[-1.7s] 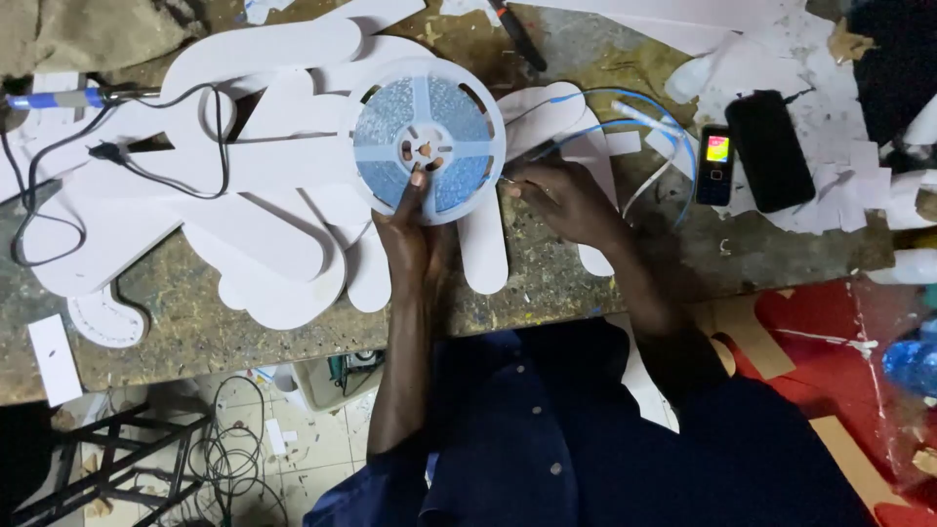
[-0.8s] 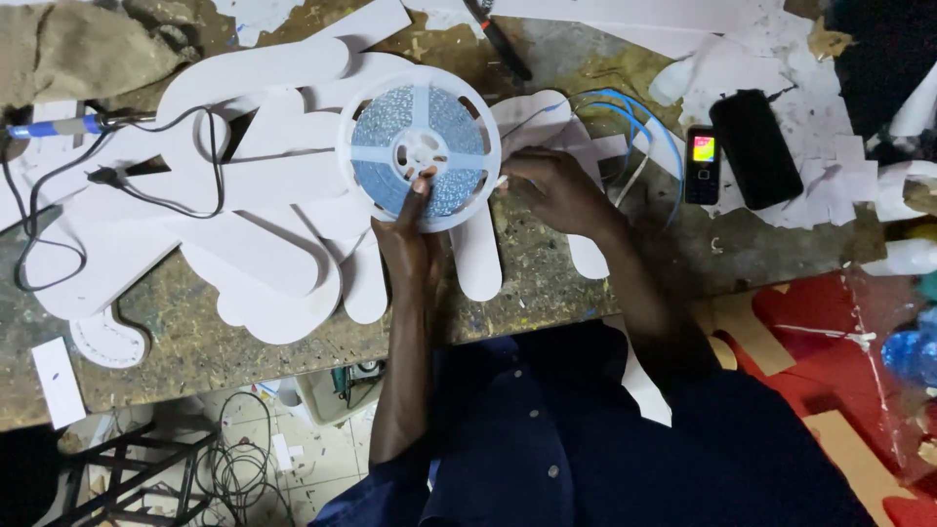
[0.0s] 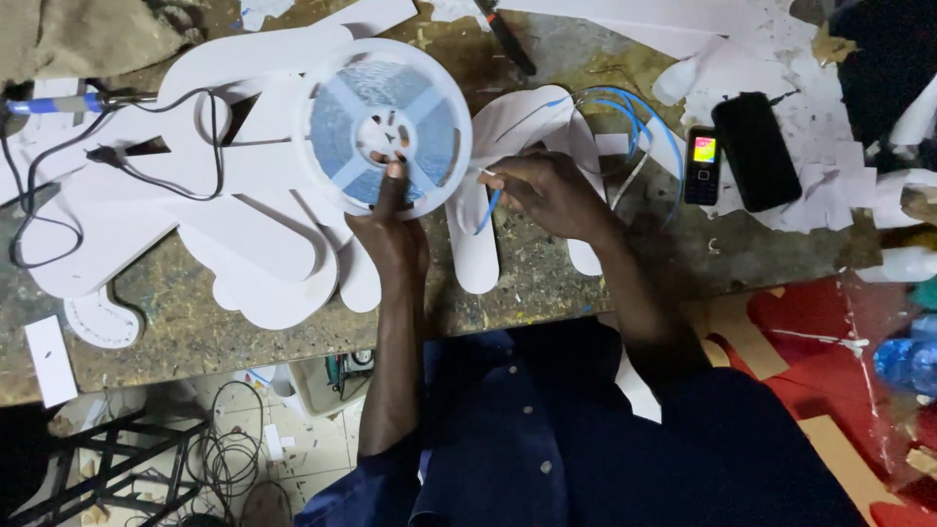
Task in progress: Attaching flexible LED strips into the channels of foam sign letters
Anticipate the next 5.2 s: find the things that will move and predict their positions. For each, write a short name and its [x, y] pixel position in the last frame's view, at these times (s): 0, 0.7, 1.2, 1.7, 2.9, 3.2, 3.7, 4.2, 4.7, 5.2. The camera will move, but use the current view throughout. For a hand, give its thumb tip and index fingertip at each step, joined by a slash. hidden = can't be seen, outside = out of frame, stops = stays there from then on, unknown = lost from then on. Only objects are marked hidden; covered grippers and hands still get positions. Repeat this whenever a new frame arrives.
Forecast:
white plastic LED strip reel: [385, 130] [413, 114] [393, 117] [267, 144] [390, 125] [301, 141] [384, 137] [197, 95] [100, 215] [104, 217]
white LED strip with blue backing: [608, 124] [629, 139] [584, 129] [600, 123] [644, 156] [595, 169] [623, 163] [622, 154] [580, 151] [545, 124]
left hand: [398, 158]/[360, 143] [425, 134]/[402, 132] [417, 151]/[379, 125] [294, 163]/[269, 160] [406, 153]/[375, 136] [304, 167]/[282, 155] [395, 162]/[366, 145] [260, 175]/[247, 179] [355, 121]/[348, 114] [170, 229]/[146, 209]
right hand: [500, 180]/[486, 182] [474, 184]/[473, 209] [564, 142]/[565, 100] [654, 88]/[642, 93] [466, 203]/[461, 144] [598, 135]/[594, 119] [449, 184]/[445, 138] [716, 82]/[710, 71] [628, 95]/[606, 96] [563, 125]/[549, 126]

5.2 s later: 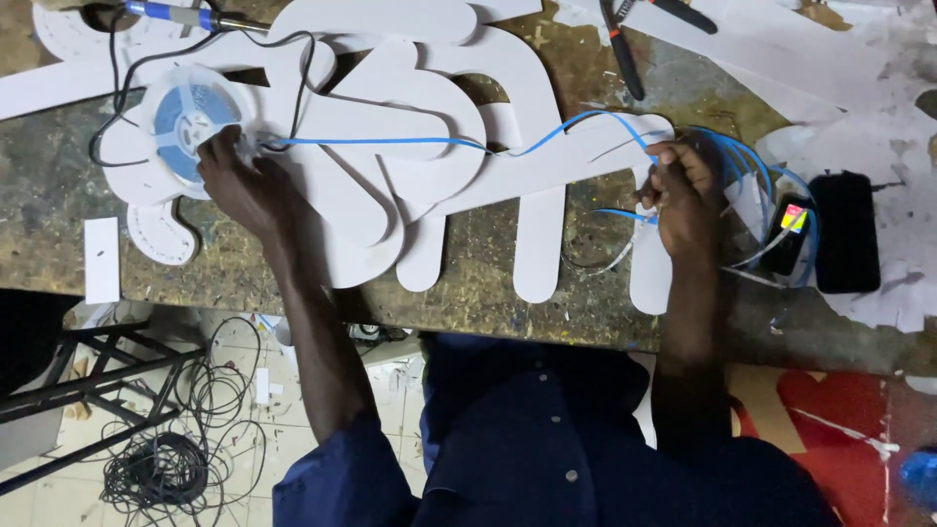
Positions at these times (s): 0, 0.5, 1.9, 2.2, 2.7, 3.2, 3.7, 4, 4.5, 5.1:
white plastic LED strip reel: [195, 129] [316, 80] outside stops
white LED strip with blue backing: [644, 146] [689, 162] [703, 195] [676, 199] [593, 220] [623, 206] [617, 199] [611, 197] [615, 220] [598, 186]
left hand: [249, 155]/[234, 131] [264, 89]/[286, 76] [348, 81]/[390, 84] [504, 196]/[465, 136] [515, 199]/[531, 195] [512, 192]/[506, 148] [466, 177]/[482, 175] [394, 173]/[394, 150] [602, 254]/[587, 277] [367, 173]/[370, 162]
right hand: [663, 152]/[648, 150] [642, 166]/[633, 161] [705, 217]/[706, 184] [687, 198]/[683, 190] [589, 228]/[582, 197] [658, 220]/[656, 208] [681, 224]/[675, 215] [762, 244]/[749, 212] [685, 150]/[658, 132] [791, 121]/[810, 103]

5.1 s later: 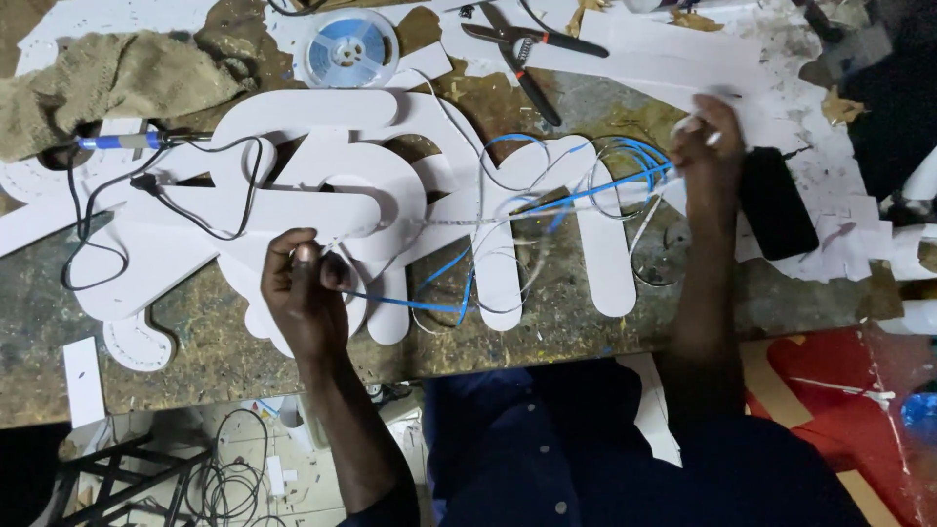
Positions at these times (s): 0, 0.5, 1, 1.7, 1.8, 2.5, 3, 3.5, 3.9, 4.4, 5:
white LED strip with blue backing: [527, 212] [553, 205] [533, 209] [540, 231] [539, 229] [519, 270] [513, 220] [528, 239] [556, 221] [524, 210] [542, 227]
left hand: [308, 248]/[311, 237] [503, 273]/[499, 223] [305, 266]/[307, 250] [258, 287]/[263, 270] [253, 269]/[256, 258] [483, 255]/[494, 214] [260, 255]/[254, 245] [463, 249]/[473, 224] [414, 201]/[415, 215] [439, 234]/[448, 230] [500, 217]/[500, 215]
right hand: [686, 119]/[698, 100] [510, 284]/[500, 217] [747, 142]/[733, 137] [804, 150]/[784, 149] [800, 144]/[770, 134] [516, 252]/[515, 255] [757, 134]/[753, 131] [557, 253]/[534, 245] [738, 154]/[723, 152] [597, 195]/[584, 191] [526, 241]/[516, 206]

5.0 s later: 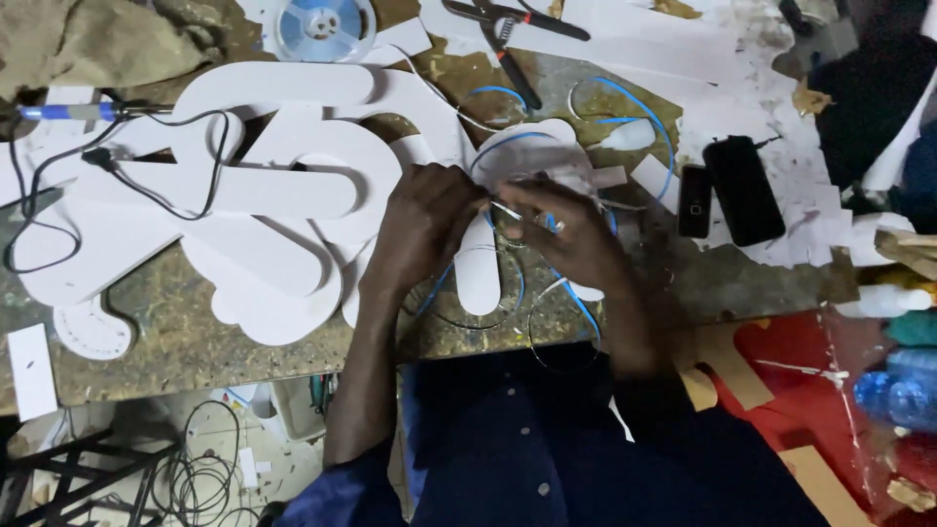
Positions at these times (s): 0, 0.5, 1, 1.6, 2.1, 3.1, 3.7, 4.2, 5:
white LED strip with blue backing: [527, 212] [502, 188] [490, 190] [489, 187] [493, 202] [461, 196] [448, 191] [452, 198] [477, 189]
left hand: [485, 201]/[485, 199] [486, 205]/[475, 174] [487, 206]/[485, 194] [377, 222]/[338, 194] [487, 243]/[480, 215] [429, 227]/[434, 218] [429, 227]/[437, 212] [427, 226]/[437, 211] [451, 211]/[461, 198]
right hand: [511, 226]/[501, 191] [513, 215]/[495, 210] [512, 204]/[500, 180] [475, 213]/[463, 212] [480, 220]/[490, 230] [447, 214]/[430, 210] [446, 214]/[428, 215] [446, 213]/[424, 215] [474, 210]/[453, 199]

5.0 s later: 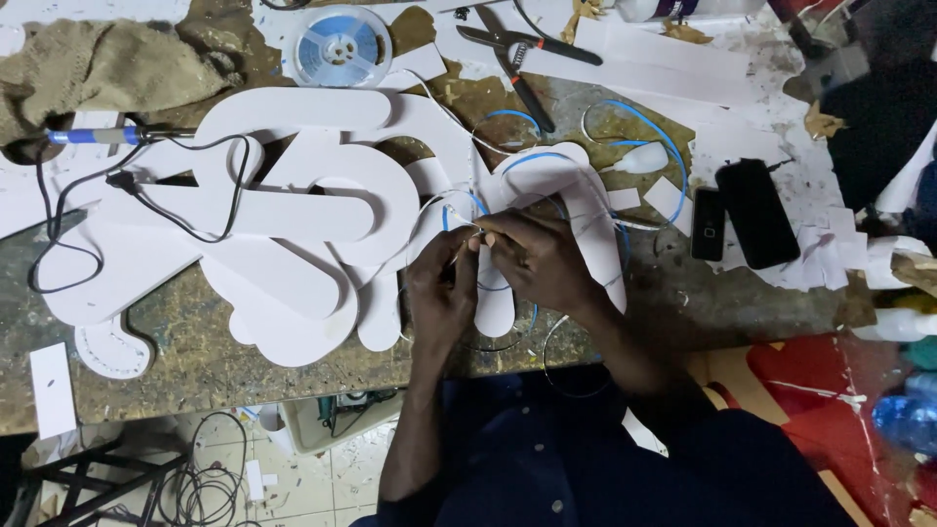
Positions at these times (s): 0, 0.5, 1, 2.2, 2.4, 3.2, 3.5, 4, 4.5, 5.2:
white LED strip with blue backing: [498, 217] [528, 224] [562, 219] [550, 230] [567, 236] [600, 257] [599, 260] [601, 254] [602, 252] [590, 233]
white foam letter h: [261, 202] [261, 202] [261, 202] [301, 200] [361, 181] [420, 208] [414, 208] [367, 166] [421, 207] [414, 211]
left hand: [472, 237]/[481, 224] [436, 241]/[441, 236] [386, 188]/[389, 183] [442, 278]/[446, 223] [458, 314]/[473, 249] [492, 307]/[513, 267] [470, 296]/[475, 249] [378, 267]/[397, 226] [487, 305]/[470, 275] [367, 177]/[302, 161]
right hand: [494, 236]/[474, 226] [554, 202]/[543, 196] [745, 112]/[795, 77] [631, 195]/[615, 185] [652, 191]/[635, 180] [658, 193]/[645, 181] [790, 194]/[802, 178] [771, 198]/[782, 194] [539, 241]/[534, 240] [545, 235]/[539, 239]

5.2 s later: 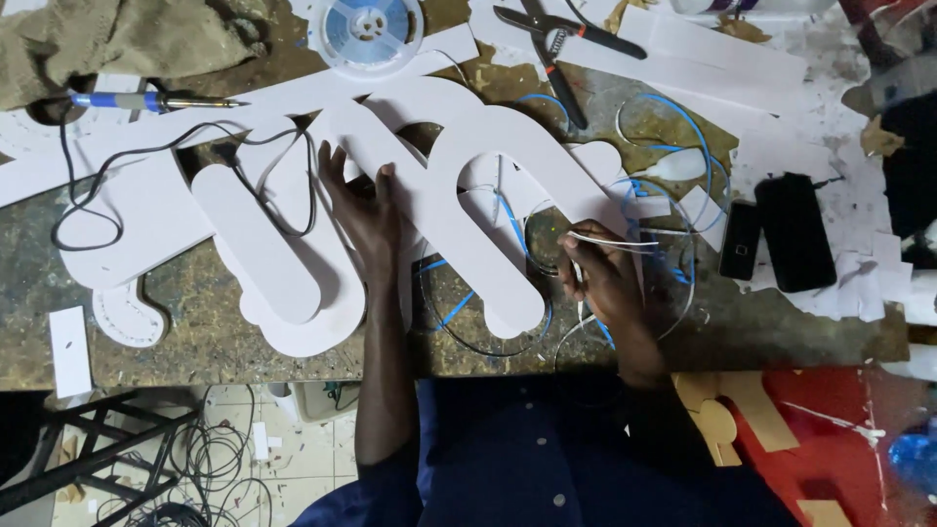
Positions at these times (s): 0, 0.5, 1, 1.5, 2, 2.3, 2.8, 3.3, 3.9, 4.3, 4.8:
white LED strip with blue backing: [615, 242] [620, 235] [630, 253] [619, 262] [610, 256] [599, 260] [578, 262] [583, 250] [597, 242] [601, 250] [616, 254]
white foam letter h: [432, 202] [432, 198] [451, 199] [447, 202] [456, 202] [453, 200] [447, 208] [444, 204] [446, 205] [442, 205] [450, 198]
left hand: [387, 163]/[321, 143] [386, 168]/[337, 147] [430, 238]/[414, 218] [428, 252]/[421, 233] [486, 295]/[506, 285] [463, 253]/[480, 225] [449, 251]/[461, 237] [408, 203]/[407, 171] [440, 233]/[446, 225] [430, 225]/[438, 214] [428, 218]/[428, 214]
right hand: [567, 239]/[560, 242] [616, 237]/[606, 242] [615, 243]/[607, 242] [596, 250]/[591, 251] [559, 285]/[552, 284] [584, 271]/[577, 267] [561, 258]/[558, 260] [568, 250]/[562, 252] [590, 223]/[585, 220] [616, 222]/[612, 217] [640, 216]/[661, 188]

